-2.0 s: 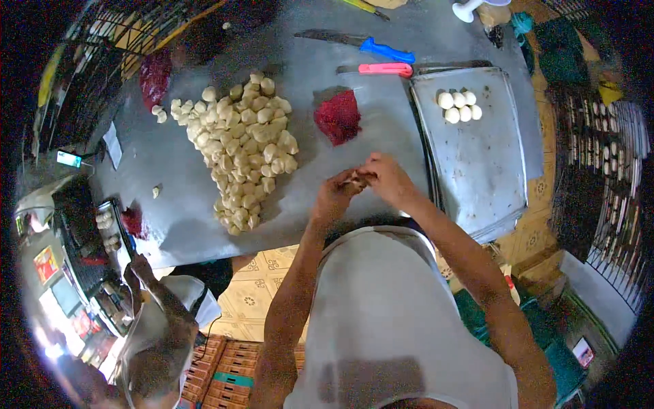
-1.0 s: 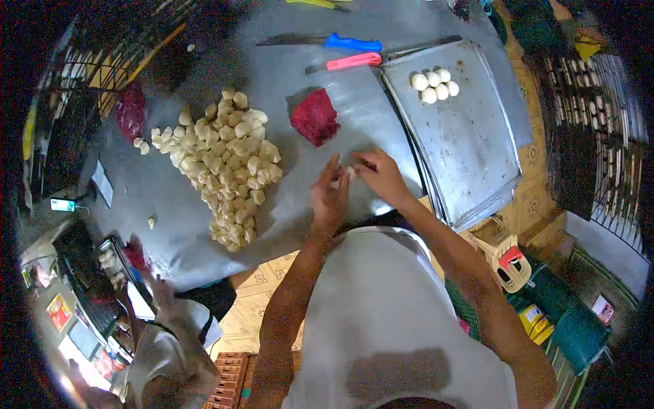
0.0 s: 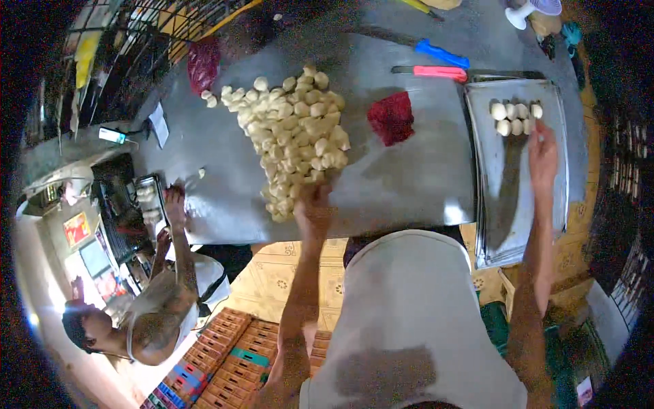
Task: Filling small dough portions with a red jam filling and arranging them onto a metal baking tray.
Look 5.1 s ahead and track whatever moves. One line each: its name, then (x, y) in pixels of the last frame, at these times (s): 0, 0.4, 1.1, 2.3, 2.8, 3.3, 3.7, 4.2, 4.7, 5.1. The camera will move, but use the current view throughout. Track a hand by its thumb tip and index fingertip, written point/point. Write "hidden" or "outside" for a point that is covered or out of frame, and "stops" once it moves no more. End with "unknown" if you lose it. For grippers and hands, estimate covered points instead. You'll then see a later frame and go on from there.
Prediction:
small dough ball: hidden (295, 185) (386, 179) (386, 163) (394, 168) (395, 177) (406, 177) (416, 186) (412, 183) (491, 154)
left hand: (326, 190)/(325, 181) (312, 187)/(307, 180) (391, 184)/(389, 178) (388, 166)/(391, 162) (393, 170)/(397, 166) (398, 180)/(401, 171) (405, 181)/(405, 174) (413, 196)/(411, 178) (408, 181)/(402, 165) (432, 171)/(431, 162)
right hand: (532, 135)/(537, 127) (432, 162)/(432, 151) (412, 147)/(414, 144) (409, 162)/(408, 151) (416, 138)/(418, 124) (406, 186)/(406, 169) (413, 182)/(408, 170) (417, 189)/(420, 186) (425, 178)/(428, 165) (488, 159)/(489, 149)

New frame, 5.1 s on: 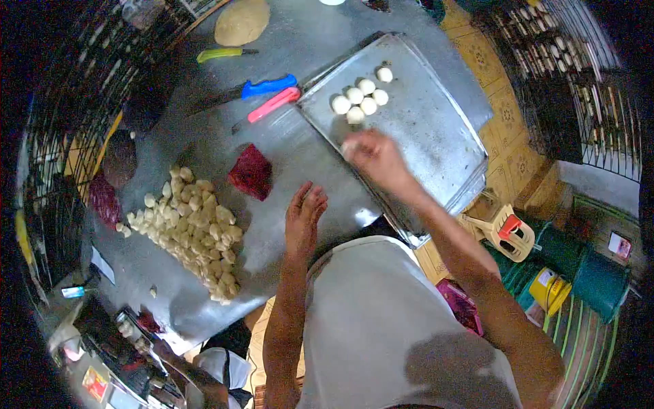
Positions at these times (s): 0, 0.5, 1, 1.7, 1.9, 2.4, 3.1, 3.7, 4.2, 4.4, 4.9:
small dough ball: (349, 149) (403, 84) (396, 86) stops
small dough ball: hidden hidden (249, 252) (274, 239) (269, 221) (278, 229) (292, 226) (292, 218) (316, 192) (381, 76) (391, 73)
left hand: (310, 197)/(309, 186) (288, 233)/(286, 225) (255, 252)/(249, 248) (281, 231)/(285, 227) (278, 219)/(288, 214) (287, 226)/(293, 218) (300, 221)/(303, 215) (305, 224)/(290, 208) (307, 202)/(301, 188) (299, 202)/(295, 192) (239, 259)/(233, 255)
right hand: (353, 153)/(350, 142) (400, 98)/(406, 88) (305, 192)/(298, 184) (285, 198)/(283, 194) (292, 214)/(283, 205) (295, 216)/(292, 209) (307, 224)/(303, 219) (305, 211)/(305, 205) (322, 189)/(322, 178) (382, 91)/(383, 81) (388, 91)/(389, 86)

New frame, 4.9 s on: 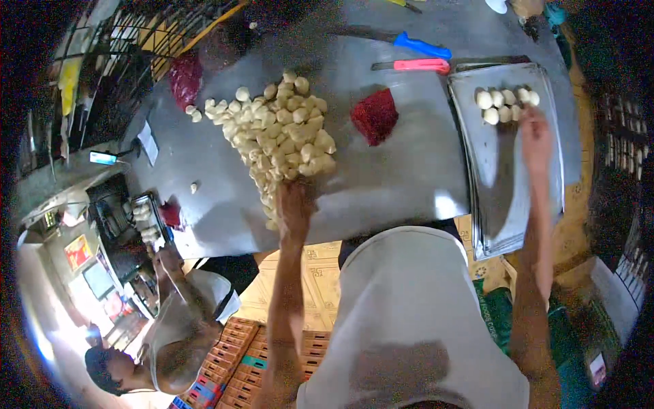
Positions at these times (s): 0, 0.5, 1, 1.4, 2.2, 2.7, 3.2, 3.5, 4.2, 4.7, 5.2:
small dough ball: hidden (293, 191) (363, 188) (371, 164) (363, 171) (381, 166) (384, 175) (391, 174) (397, 175) (427, 171) (527, 107)
left hand: (306, 192)/(303, 185) (306, 195)/(305, 188) (362, 193)/(363, 183) (376, 172)/(378, 168) (364, 171)/(368, 168) (377, 166)/(382, 165) (385, 175)/(389, 166) (393, 180)/(395, 173) (400, 185)/(395, 165) (410, 171)/(411, 162) (386, 177)/(384, 169)
right hand: (518, 111)/(519, 107) (397, 137)/(396, 125) (386, 147)/(389, 146) (392, 180)/(382, 166) (389, 168)/(383, 161) (395, 170)/(390, 159) (394, 178)/(393, 166) (400, 180)/(398, 173) (400, 177)/(402, 171) (431, 172)/(431, 162) (521, 106)/(524, 102)

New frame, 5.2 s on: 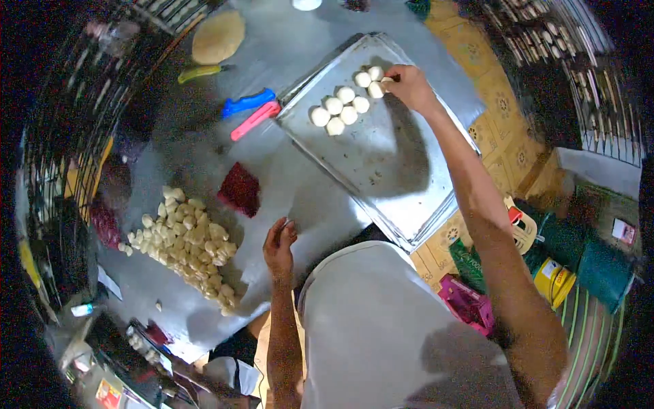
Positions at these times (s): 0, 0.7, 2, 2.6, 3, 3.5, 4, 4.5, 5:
small dough ball: hidden (219, 300) (264, 238) (282, 231) (291, 231) (305, 230) (301, 227) (375, 88) (394, 66)
left hand: (286, 228)/(284, 219) (226, 294)/(222, 290) (269, 236)/(274, 228) (287, 232)/(290, 225) (296, 229)/(296, 223) (310, 235)/(303, 223) (301, 225)/(287, 213) (311, 199)/(304, 186) (256, 277)/(253, 272)
right hand: (383, 84)/(386, 77) (302, 204)/(297, 196) (289, 244)/(273, 232) (291, 227)/(287, 222) (300, 226)/(294, 222) (310, 227)/(314, 223) (306, 214)/(305, 203) (376, 94)/(375, 85) (403, 75)/(401, 66)

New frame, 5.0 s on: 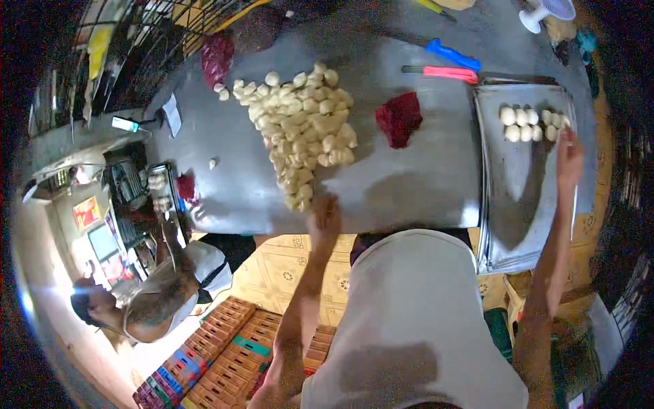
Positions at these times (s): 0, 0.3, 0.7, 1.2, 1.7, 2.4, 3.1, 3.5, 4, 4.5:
small dough ball: hidden (303, 207) (378, 209) (385, 164) (397, 183) (409, 188) (411, 182) (474, 166) (555, 126) (566, 137)
left hand: (336, 202)/(335, 196) (323, 208)/(321, 203) (382, 213)/(380, 200) (386, 170)/(391, 168) (399, 186)/(405, 182) (406, 189)/(406, 180) (410, 185)/(405, 167) (440, 182)/(442, 169) (400, 187)/(399, 175) (304, 206)/(292, 198)
right hand: (561, 134)/(562, 126) (443, 166)/(443, 157) (396, 150)/(396, 141) (400, 179)/(394, 163) (405, 186)/(403, 174) (417, 190)/(414, 186) (417, 181)/(419, 175) (465, 170)/(466, 160) (550, 126)/(552, 125) (494, 160)/(494, 150)

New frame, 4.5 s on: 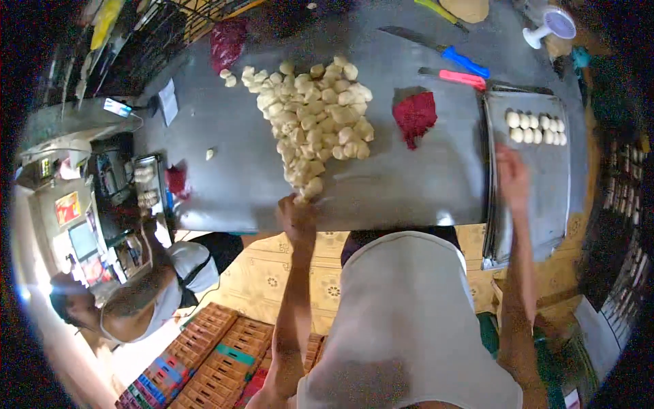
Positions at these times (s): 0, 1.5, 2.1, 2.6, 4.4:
small dough ball: (300, 200) (395, 162) (416, 171) (427, 175) (522, 173)
left hand: (309, 203)/(296, 195) (391, 160)/(398, 161) (416, 180)/(416, 176) (417, 173)/(420, 171) (327, 190)/(324, 182)
right hand: (500, 157)/(499, 149) (411, 196)/(404, 173) (419, 179)/(419, 170) (430, 182)/(426, 172) (501, 173)/(505, 163)

